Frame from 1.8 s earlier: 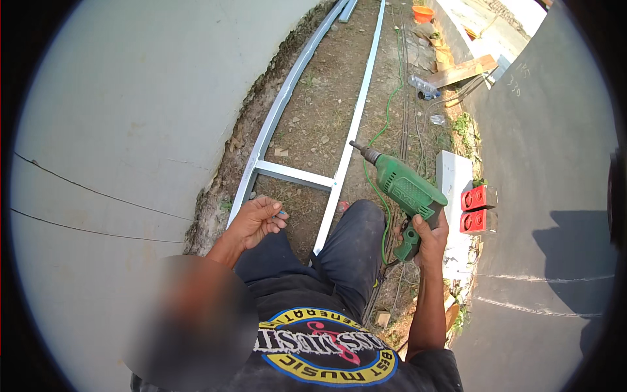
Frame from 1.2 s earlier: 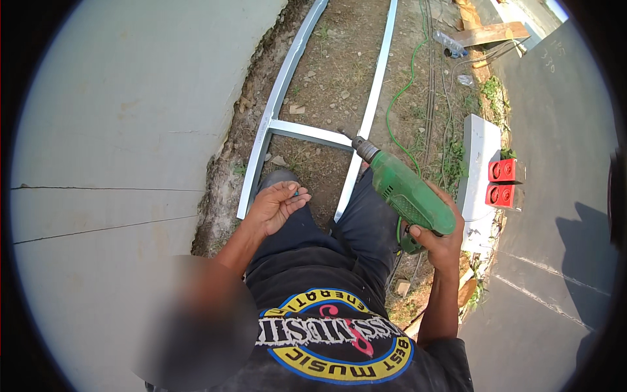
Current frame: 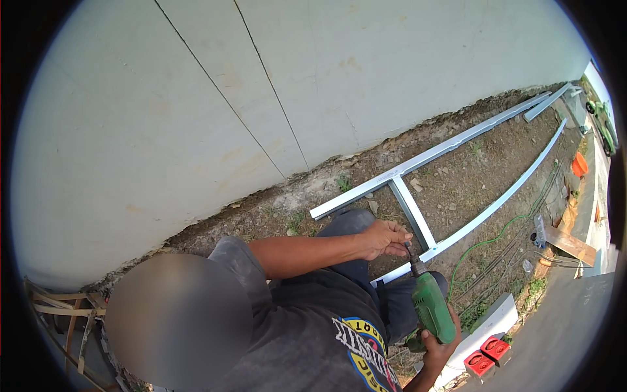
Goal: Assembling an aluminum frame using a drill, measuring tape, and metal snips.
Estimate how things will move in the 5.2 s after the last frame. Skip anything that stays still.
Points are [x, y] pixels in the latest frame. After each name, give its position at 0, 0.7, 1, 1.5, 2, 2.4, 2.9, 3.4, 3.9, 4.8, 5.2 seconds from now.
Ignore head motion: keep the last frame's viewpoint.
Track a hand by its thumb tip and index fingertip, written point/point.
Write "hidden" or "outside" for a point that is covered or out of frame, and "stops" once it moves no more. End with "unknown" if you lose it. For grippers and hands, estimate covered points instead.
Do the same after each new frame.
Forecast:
green corded electric drill: [432, 306] [439, 288] [458, 259] [445, 198] [423, 178] [421, 174] [416, 165] [412, 159] [412, 157] [406, 158] [407, 159]
small metal screws: [407, 244] [388, 221] hidden hidden hidden hidden hidden hidden hidden hidden hidden
left hand: [409, 234]/[406, 235] [397, 205]/[396, 221] [382, 175]/[385, 181] [385, 170]/[378, 177] [386, 179]/[381, 184] [387, 177]/[382, 183] unknown
right hand: [425, 332]/[447, 307] [431, 312]/[453, 286] [452, 281]/[470, 257] [445, 211]/[453, 194] [425, 189]/[430, 173] [423, 184]/[428, 169] [419, 172]/[422, 160] [417, 164]/[418, 153] [416, 161]/[418, 152] [412, 162]/[412, 153] [412, 164]/[413, 154]

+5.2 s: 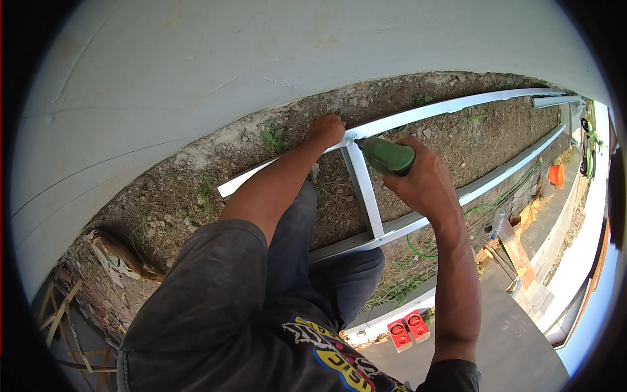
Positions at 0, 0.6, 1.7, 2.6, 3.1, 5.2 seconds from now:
right hand: [393, 175]/[400, 148] [393, 171]/[400, 146] [387, 177]/[395, 151] [385, 181]/[393, 153] [389, 180]/[398, 153] [388, 184]/[397, 162]

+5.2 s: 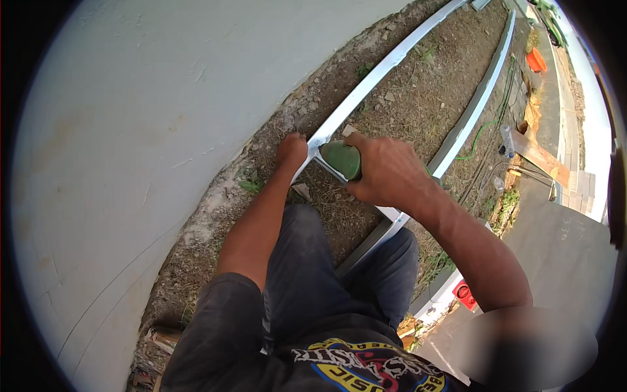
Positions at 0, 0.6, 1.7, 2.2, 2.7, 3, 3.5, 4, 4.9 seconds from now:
green corded electric drill: [341, 160] [336, 160] [439, 214] [407, 254] [439, 270] [437, 275] [433, 272] stops
small metal screws: hidden hidden hidden hidden [349, 216] [351, 219] [353, 223] [355, 221] [350, 230]
left hand: [303, 135]/[299, 140] [304, 134]/[299, 140] [288, 147]/[290, 149] [295, 212]/[300, 207] [346, 206]/[351, 207] [349, 202]/[351, 208] [354, 205]/[357, 210] [354, 206]/[355, 213] [353, 216]/[352, 223]
right hand: [358, 176]/[358, 149] [356, 180]/[352, 150] [444, 234]/[448, 209] [413, 272]/[419, 245] [442, 295]/[450, 263] [441, 301]/[451, 266] [438, 297]/[445, 263] stops

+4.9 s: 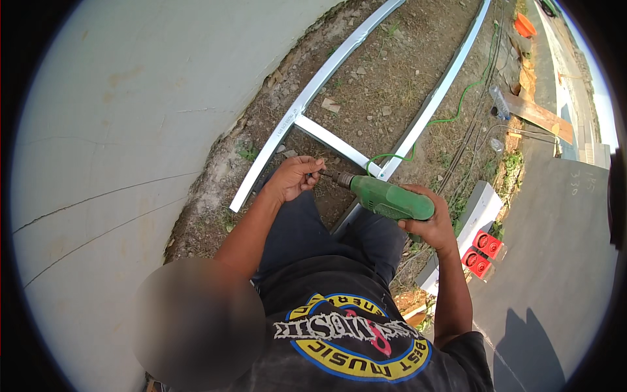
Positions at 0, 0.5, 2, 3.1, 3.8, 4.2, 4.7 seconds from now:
green corded electric drill: [391, 199] [390, 200] [321, 108] [310, 106] [291, 105] stops
left hand: [320, 159]/[321, 166] [321, 160]/[322, 169] [287, 144]/[274, 146] [289, 144]/[277, 145] stops
right hand: [403, 224]/[403, 189] [403, 224]/[402, 189] [329, 120]/[332, 100] [316, 115]/[322, 98] [299, 109]/[304, 97] stops

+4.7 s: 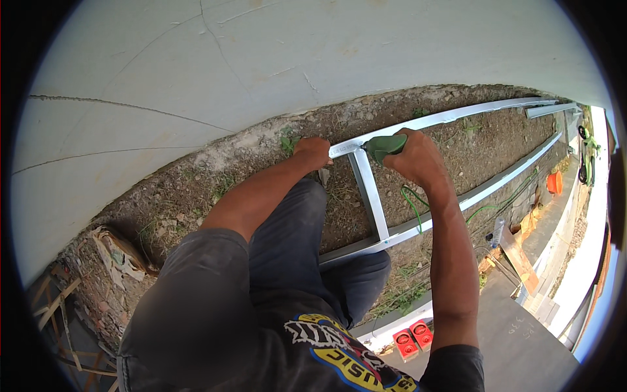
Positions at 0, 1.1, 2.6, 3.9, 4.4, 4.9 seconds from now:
green corded electric drill: [384, 146] [378, 149] [447, 235] [403, 280] [373, 304] [341, 275]
left hand: [330, 165]/[320, 156] [329, 165]/[321, 156] [345, 167]/[328, 160] [344, 203]/[354, 204] [393, 285]/[387, 284] [355, 272]/[367, 261]
right hand: [390, 156]/[398, 146] [385, 160]/[391, 149] [436, 256]/[464, 234] [379, 308]/[406, 300] [359, 331]/[394, 329] [352, 332]/[356, 332]

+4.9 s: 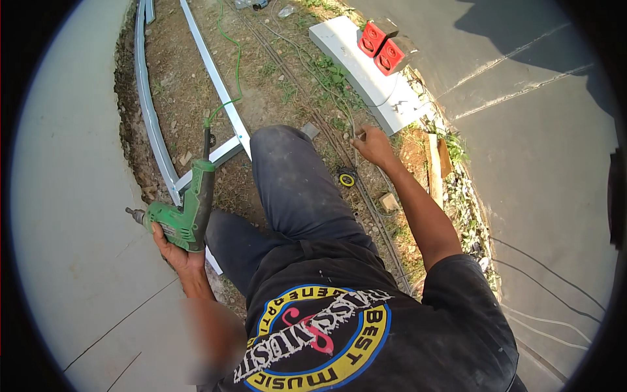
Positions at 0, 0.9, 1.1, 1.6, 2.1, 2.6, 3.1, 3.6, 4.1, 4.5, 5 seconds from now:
green corded electric drill: [180, 220] [77, 237] [35, 253] hidden hidden hidden hidden hidden hidden hidden hidden
yellow and black tape measure: [347, 178] [344, 146] [422, 244] [453, 292] [348, 178] hidden hidden hidden hidden hidden hidden
left hand: [155, 224]/[164, 206] [57, 228]/[69, 215] unknown
right hand: [351, 143]/[359, 134] [340, 153]/[344, 138] [398, 230]/[400, 231] [428, 336]/[441, 282] [341, 232]/[280, 102] unknown

